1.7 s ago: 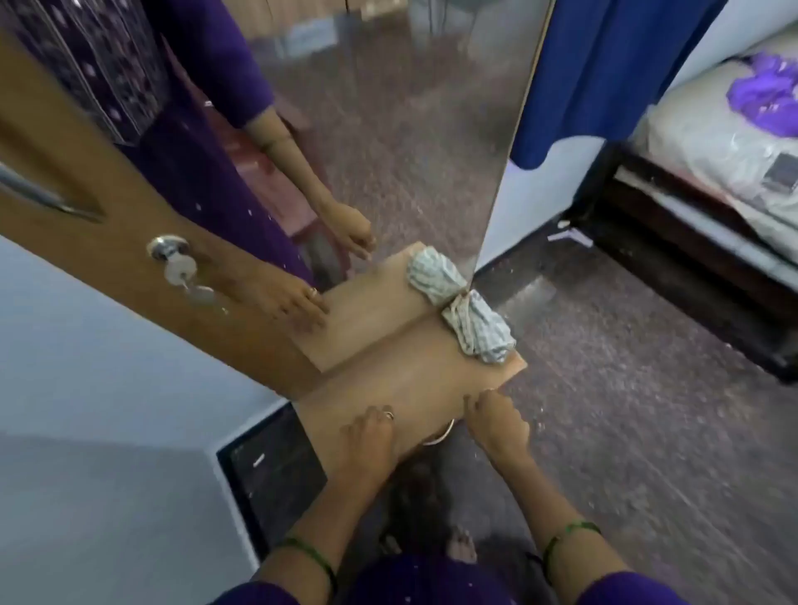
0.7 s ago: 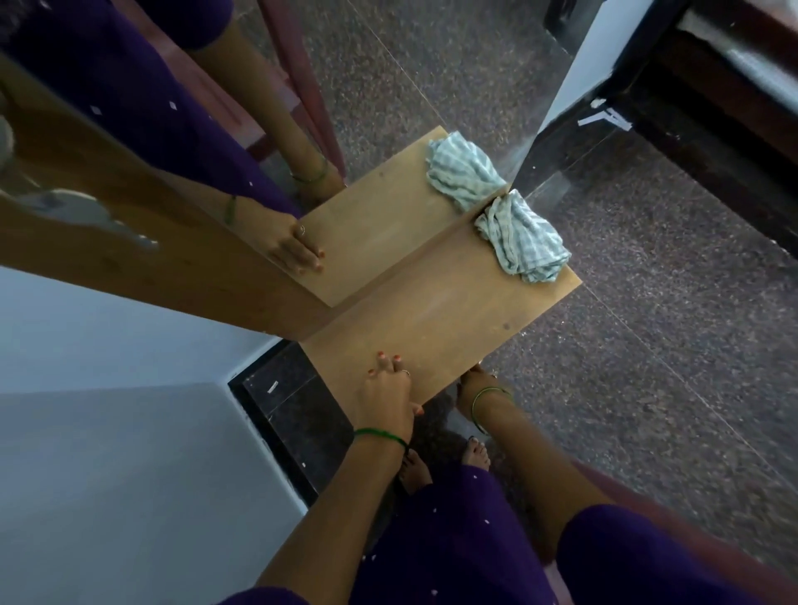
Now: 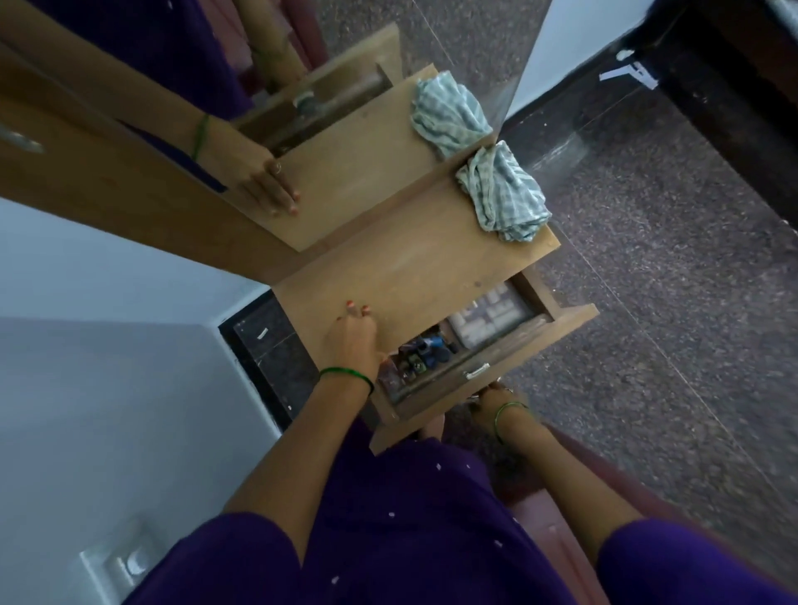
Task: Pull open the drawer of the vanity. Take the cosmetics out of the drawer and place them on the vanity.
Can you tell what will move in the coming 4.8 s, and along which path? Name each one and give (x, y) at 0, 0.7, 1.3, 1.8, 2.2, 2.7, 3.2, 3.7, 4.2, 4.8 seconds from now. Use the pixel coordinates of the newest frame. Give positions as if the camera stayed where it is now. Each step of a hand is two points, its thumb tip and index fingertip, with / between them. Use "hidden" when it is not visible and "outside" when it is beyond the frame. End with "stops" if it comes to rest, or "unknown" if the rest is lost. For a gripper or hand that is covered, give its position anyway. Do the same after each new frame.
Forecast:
wooden drawer: (468, 349) (473, 357) (469, 360) (464, 366) (479, 374) (499, 402) (482, 386) stops
pink Vaseline tube: hidden hidden hidden hidden (480, 264) (480, 264) (480, 264) (480, 259) (489, 271) (506, 301)
pink bottle with white cap: hidden hidden hidden hidden (414, 331) (414, 331) (414, 331) (425, 343) (429, 356) (390, 329)
left hand: (380, 356)/(361, 308) (385, 354)/(362, 301) (384, 351)/(364, 297) (388, 347)/(369, 293) (390, 358)/(370, 308) (400, 413)/(396, 385) (436, 398)/(416, 348) (421, 393)/(415, 355) (422, 393)/(425, 368) (392, 412)/(378, 380)
right hand: (470, 405)/(470, 381) (482, 411)/(485, 395) (467, 372)/(469, 371) (409, 399)/(389, 351) (422, 418)/(409, 360) (451, 459)/(441, 400) (493, 362)/(498, 375) (473, 325)/(481, 323) (490, 338)/(494, 335) (495, 393)/(532, 358)

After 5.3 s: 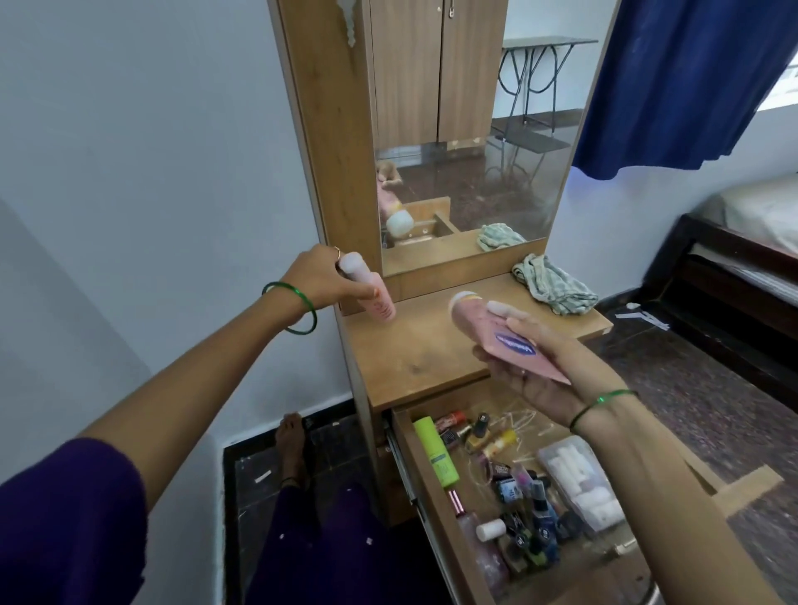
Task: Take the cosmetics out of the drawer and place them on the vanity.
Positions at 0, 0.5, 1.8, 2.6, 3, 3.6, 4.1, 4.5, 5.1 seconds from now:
pink Vaseline tube: (505, 339) (421, 274) (412, 258) stops
lime green bottle: (435, 452) (435, 452) (435, 452) (439, 463) (448, 468) (380, 352) (382, 322) (388, 315) (393, 312)
gold nail polish with black cap: (478, 432) (478, 432) (478, 432) (494, 422) (503, 406) (514, 346) (449, 298) (437, 289) (436, 291)
left hand: (378, 290)/(356, 282) (380, 299)/(365, 286) (376, 336)/(354, 306) (439, 426)/(449, 418) (454, 474)/(453, 435) (399, 369)/(369, 344) (404, 324)/(383, 283) (410, 315)/(380, 284) (469, 424)/(469, 425)
right hand: (506, 323)/(480, 310) (446, 258)/(424, 270) (436, 326)/(445, 305) (497, 427)/(494, 418) (492, 399)/(515, 408) (503, 329)/(513, 333) (443, 293)/(449, 282) (435, 306)/(447, 304) (518, 385)/(525, 380)

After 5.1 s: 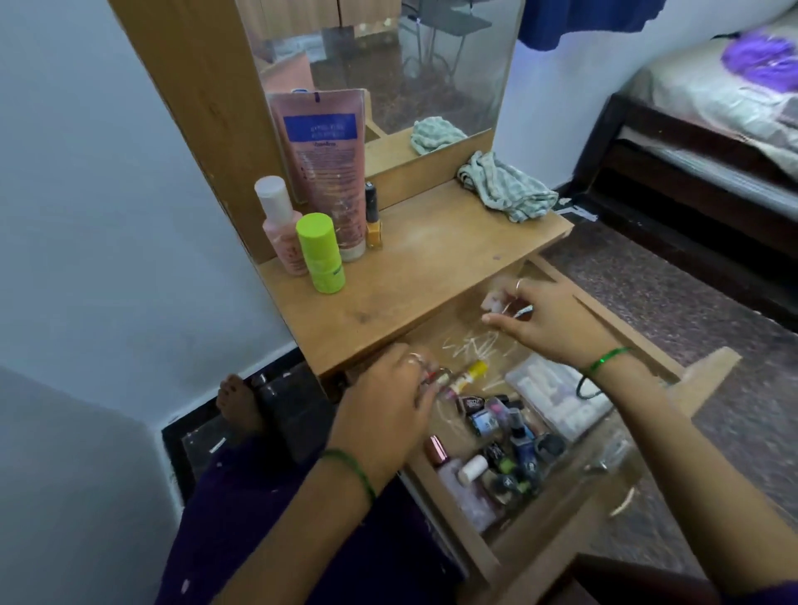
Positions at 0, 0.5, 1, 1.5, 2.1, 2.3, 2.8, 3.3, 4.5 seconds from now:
red and pink lip balm: (433, 374) (426, 370) (421, 371) (331, 312) (309, 286) (298, 285) (294, 280) (292, 272) (289, 273)
yellow lip balm: (465, 378) (470, 381) (487, 353) (399, 285) (374, 261) (375, 264) (364, 263) (356, 254) (353, 255)
clear polish with patterned black cap: (436, 384) (436, 384) (436, 384) (436, 384) (436, 384) (436, 384) (436, 384) (436, 384) (455, 377)
left hand: (437, 375)/(437, 375) (401, 385)/(405, 375) (423, 371)/(419, 362) (346, 305)/(340, 296) (322, 288)/(305, 272) (312, 288)/(297, 268) (311, 295)/(288, 263) (307, 293)/(286, 259) (443, 387)/(438, 374)
right hand: (485, 315)/(492, 308) (484, 383)/(474, 371) (482, 370)/(484, 352) (398, 290)/(401, 264) (373, 283)/(377, 258) (385, 269)/(383, 267) (359, 276)/(367, 262) (356, 277)/(359, 253) (489, 423)/(504, 408)

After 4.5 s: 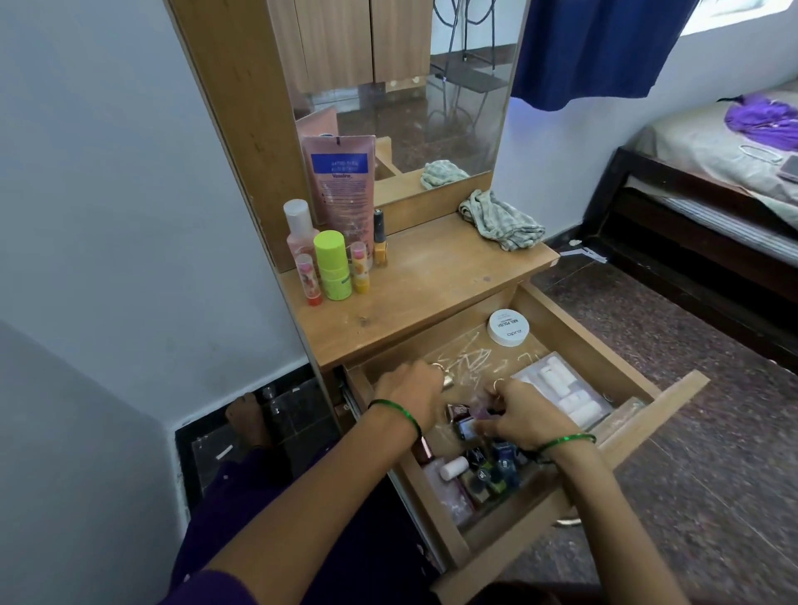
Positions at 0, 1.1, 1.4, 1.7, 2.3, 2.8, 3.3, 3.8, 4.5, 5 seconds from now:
clear polish with patterned black cap: (443, 380) (310, 300) (314, 294) (326, 293) stops
blue lip balm with pink cap: (481, 415) (483, 383) (482, 380) (472, 355) (407, 283) (382, 264) (375, 262) stops
pink perfume bottle with metallic cap: (443, 484) (443, 484) (443, 484) (443, 484) (443, 484) (443, 484) (443, 484) (443, 484) (446, 490) (436, 450)
left hand: (431, 389)/(429, 379) (331, 295)/(316, 291) (337, 290)/(315, 287) (341, 298)/(317, 292) (377, 394)/(354, 377) (382, 401)/(366, 388) (387, 408)/(373, 394) (427, 410)/(431, 399) (424, 456)/(424, 447) (443, 444)/(429, 429)
right hand: (472, 427)/(486, 413) (476, 356)/(479, 357) (485, 354)/(482, 352) (493, 329)/(477, 334) (395, 281)/(408, 256) (379, 283)/(387, 264) (380, 292)/(385, 265) (497, 405)/(479, 398) (478, 431)/(475, 406) (478, 432)/(476, 401)

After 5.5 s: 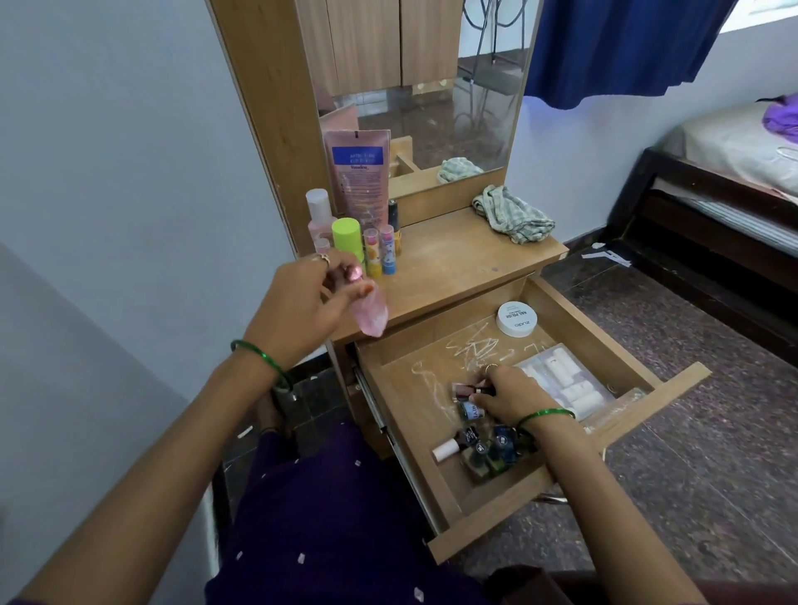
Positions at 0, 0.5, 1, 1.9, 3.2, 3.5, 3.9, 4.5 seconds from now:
pink perfume bottle with metallic cap: (367, 303) (376, 271) (371, 269) stops
dark red nail polish: (469, 390) (468, 389) (467, 368) (404, 269) (388, 267) stops
dark nail polish with white cap: (455, 444) (455, 444) (455, 444) (455, 444) (449, 408) (385, 345) (340, 295) (341, 293)
black-capped polish with light blue label: (471, 410) (471, 410) (471, 410) (471, 410) (475, 408) (466, 388) (442, 324) (397, 287)
left hand: (369, 283)/(366, 275) (390, 238)/(367, 229) (379, 237)/(362, 217) (438, 414)/(432, 406) (451, 397)/(439, 402) (394, 340)/(383, 339) (344, 292)/(335, 289) (348, 297)/(330, 278)
right hand: (471, 394)/(475, 382) (474, 389)/(476, 386) (469, 375)/(465, 369) (400, 269)/(408, 263) (484, 412)/(482, 400) (475, 396)/(480, 384) (436, 335)/(445, 323) (392, 297)/(398, 281)

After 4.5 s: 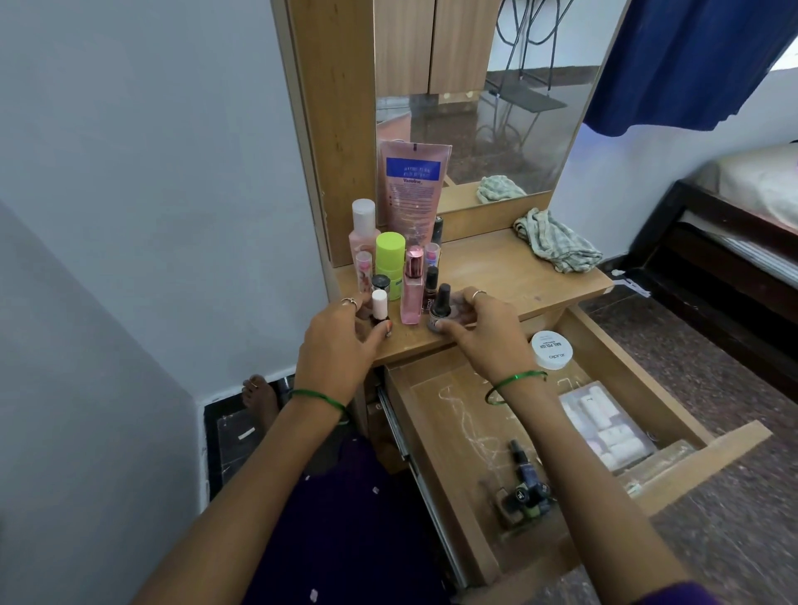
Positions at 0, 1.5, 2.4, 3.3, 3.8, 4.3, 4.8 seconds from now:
brown nail polish with black cap: (510, 505) (487, 446) (344, 288) (355, 290) stops
small dark blue spray bottle: (525, 472) (518, 449) (462, 289) (452, 285) stops
green nail polish with black cap: (530, 504) (530, 504) (530, 504) (530, 504) (530, 504) (436, 428) (316, 330)
small clear bottle with wide dark cap: (567, 483) (567, 483) (567, 483) (567, 483) (569, 470) (571, 457) (521, 285)
left hand: (387, 317)/(369, 295) (511, 453)/(492, 440) (358, 282)/(338, 280) (353, 293)/(327, 273) (532, 490)/(553, 454) (534, 475)/(536, 466) (332, 324)/(329, 317)
right hand: (434, 321)/(441, 305) (516, 426)/(512, 424) (459, 281)/(466, 267) (510, 344)/(513, 335) (555, 477)/(539, 456) (572, 466)/(561, 466) (517, 285)/(514, 275)

